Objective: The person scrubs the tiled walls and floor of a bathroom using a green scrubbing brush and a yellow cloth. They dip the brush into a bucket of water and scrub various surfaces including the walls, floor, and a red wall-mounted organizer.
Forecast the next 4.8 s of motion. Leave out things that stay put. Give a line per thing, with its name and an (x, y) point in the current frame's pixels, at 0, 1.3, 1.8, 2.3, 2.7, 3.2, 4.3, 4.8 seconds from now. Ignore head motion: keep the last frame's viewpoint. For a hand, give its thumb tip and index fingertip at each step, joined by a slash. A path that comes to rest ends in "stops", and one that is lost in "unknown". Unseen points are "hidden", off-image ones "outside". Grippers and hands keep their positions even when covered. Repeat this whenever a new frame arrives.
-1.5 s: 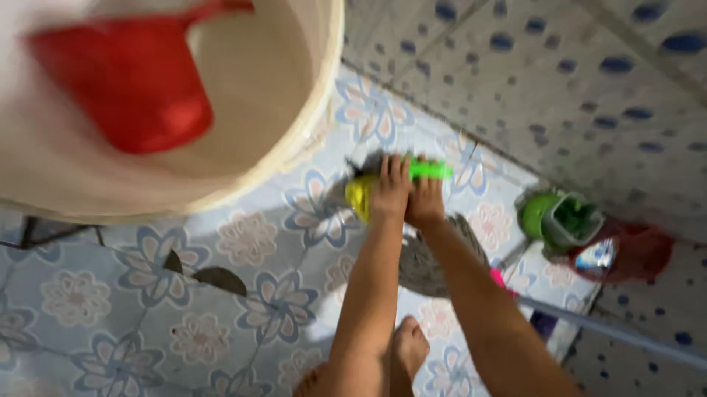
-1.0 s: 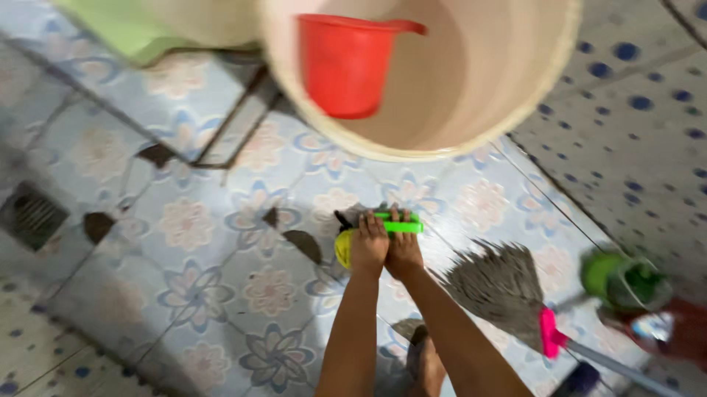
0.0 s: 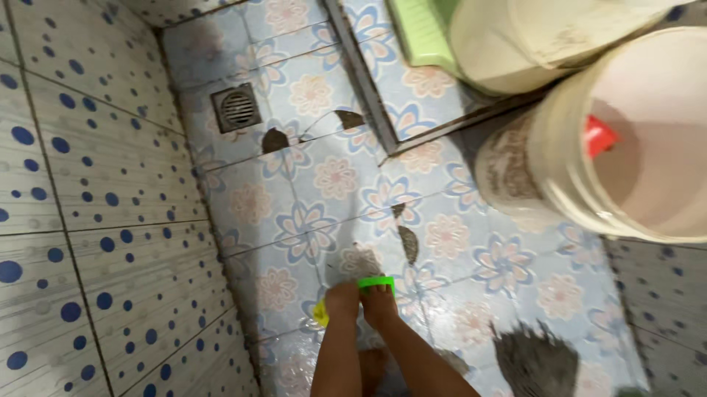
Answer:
green scrubbing brush: (373, 283) (575, 163) outside outside outside outside outside outside
yellow cloth: (320, 313) (446, 203) (686, 74) (704, 117) (633, 192) (627, 200) (588, 31) outside
cream bucket with handle: (541, 35) (541, 35) (541, 35) (541, 35) (541, 35) (541, 35) outside outside
left hand: (352, 288)/(352, 287) (524, 175)/(529, 164) outside outside outside outside outside outside
right hand: (368, 303)/(361, 289) (538, 211)/(541, 194) outside outside outside outside (695, 8)/outside outside

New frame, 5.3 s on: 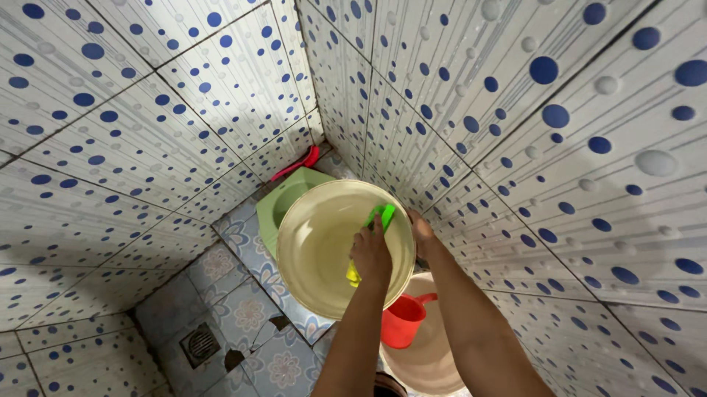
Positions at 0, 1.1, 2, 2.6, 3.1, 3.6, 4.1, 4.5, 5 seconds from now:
green scrubbing brush: (381, 217) (371, 207) (365, 199) (359, 225) (340, 216) (340, 235) hidden hidden hidden
yellow cloth: (353, 272) (349, 265) (342, 254) (329, 286) (291, 268) (284, 285) (269, 321) (229, 356) outside
cream bucket with handle: (344, 249) (346, 251) (355, 244) (352, 235) (343, 248) (353, 258) (335, 283) (290, 315) (192, 362)
left hand: (377, 242)/(376, 214) (375, 234)/(382, 201) (368, 220)/(376, 192) (363, 252)/(368, 219) (337, 228)/(353, 195) (332, 230)/(323, 227) (302, 259)/(298, 254) (250, 288)/(247, 282) (157, 345)/(155, 338)
right hand: (409, 209)/(392, 215) (397, 211)/(388, 213) (402, 187)/(415, 204) (388, 249)/(389, 258) (356, 224)/(360, 227) (339, 238)/(342, 236) (311, 265)/(318, 260) (251, 295)/(254, 291) (148, 353)/(150, 349)

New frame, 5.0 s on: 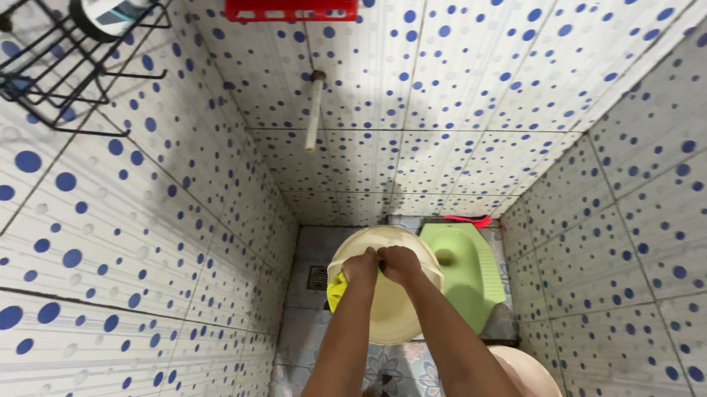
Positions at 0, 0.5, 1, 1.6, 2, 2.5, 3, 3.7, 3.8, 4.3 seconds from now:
green scrubbing brush: hidden hidden (365, 243) (351, 240) (352, 242) (351, 245) (349, 245) (367, 222) (372, 218) (418, 179)
yellow cloth: (336, 291) (328, 285) (332, 278) (329, 278) (329, 277) (324, 275) (327, 280) (331, 256) (338, 256) (371, 214)
cream bucket with handle: (386, 285) (374, 267) (374, 250) (358, 246) (361, 246) (357, 248) (353, 235) (346, 247) stops
left hand: (370, 262)/(367, 257) (356, 249)/(354, 248) (355, 242)/(352, 241) (347, 246)/(342, 244) (346, 250)/(341, 242) (342, 253)/(341, 237) (343, 251)/(334, 237) (358, 233)/(356, 230) (364, 231)/(363, 228) (403, 191)/(405, 184)
right hand: (383, 263)/(382, 262) (367, 247)/(367, 246) (363, 233)/(364, 233) (350, 237)/(353, 235) (355, 236)/(354, 235) (354, 240)/(351, 239) (359, 242)/(348, 228) (370, 225)/(362, 214) (377, 222)/(369, 210) (419, 196)/(418, 183)

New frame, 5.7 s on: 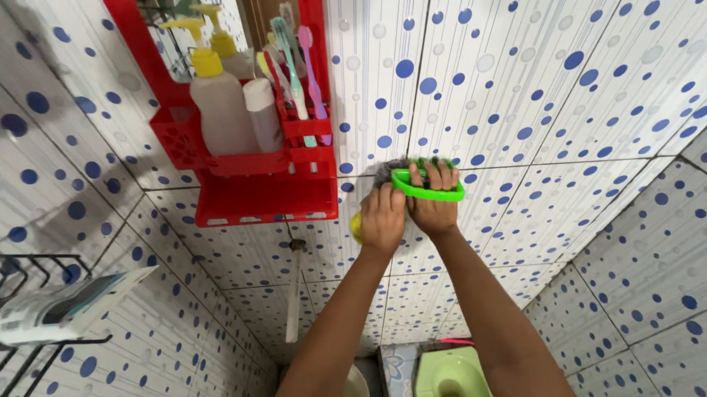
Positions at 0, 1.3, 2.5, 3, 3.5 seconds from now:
green scrubbing brush: (424, 181) outside (424, 85) (406, 196) (379, 209)
yellow cloth: (357, 226) (372, 34) (341, 153) (347, 242) (325, 257)
left hand: (399, 201)/(400, 187) outside (395, 110)/(403, 88) (386, 212)/(389, 201) (362, 231)/(366, 217)
right hand: (407, 187)/(413, 166) outside (406, 97)/(412, 73) (394, 200)/(390, 193) (372, 220)/(368, 207)

